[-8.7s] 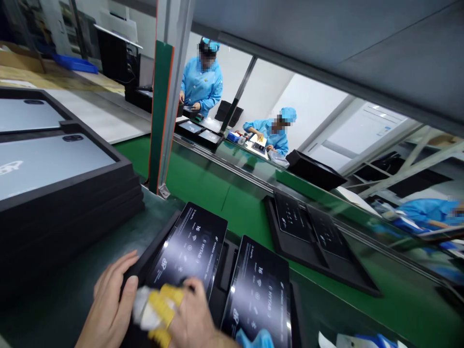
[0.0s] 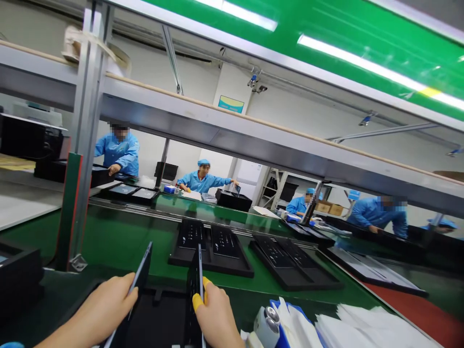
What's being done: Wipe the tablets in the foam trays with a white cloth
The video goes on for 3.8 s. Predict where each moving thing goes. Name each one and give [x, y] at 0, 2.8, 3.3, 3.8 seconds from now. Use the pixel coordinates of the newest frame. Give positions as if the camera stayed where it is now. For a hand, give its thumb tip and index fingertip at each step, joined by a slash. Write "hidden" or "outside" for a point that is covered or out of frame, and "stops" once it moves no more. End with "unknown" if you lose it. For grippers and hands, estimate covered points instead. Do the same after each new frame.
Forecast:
tablet with grey-blue back: [135, 288] [143, 293] [103, 320] [97, 342]
tablet with grey-blue back: [196, 288] [194, 304] [218, 313] [188, 320]
left hand: [134, 282]/[135, 291] [119, 321]/[133, 310] [87, 322]/[96, 313] [85, 306]/[90, 305]
right hand: [201, 296]/[197, 287] [198, 322]/[192, 323] [234, 314]/[232, 313] [186, 320]/[184, 283]

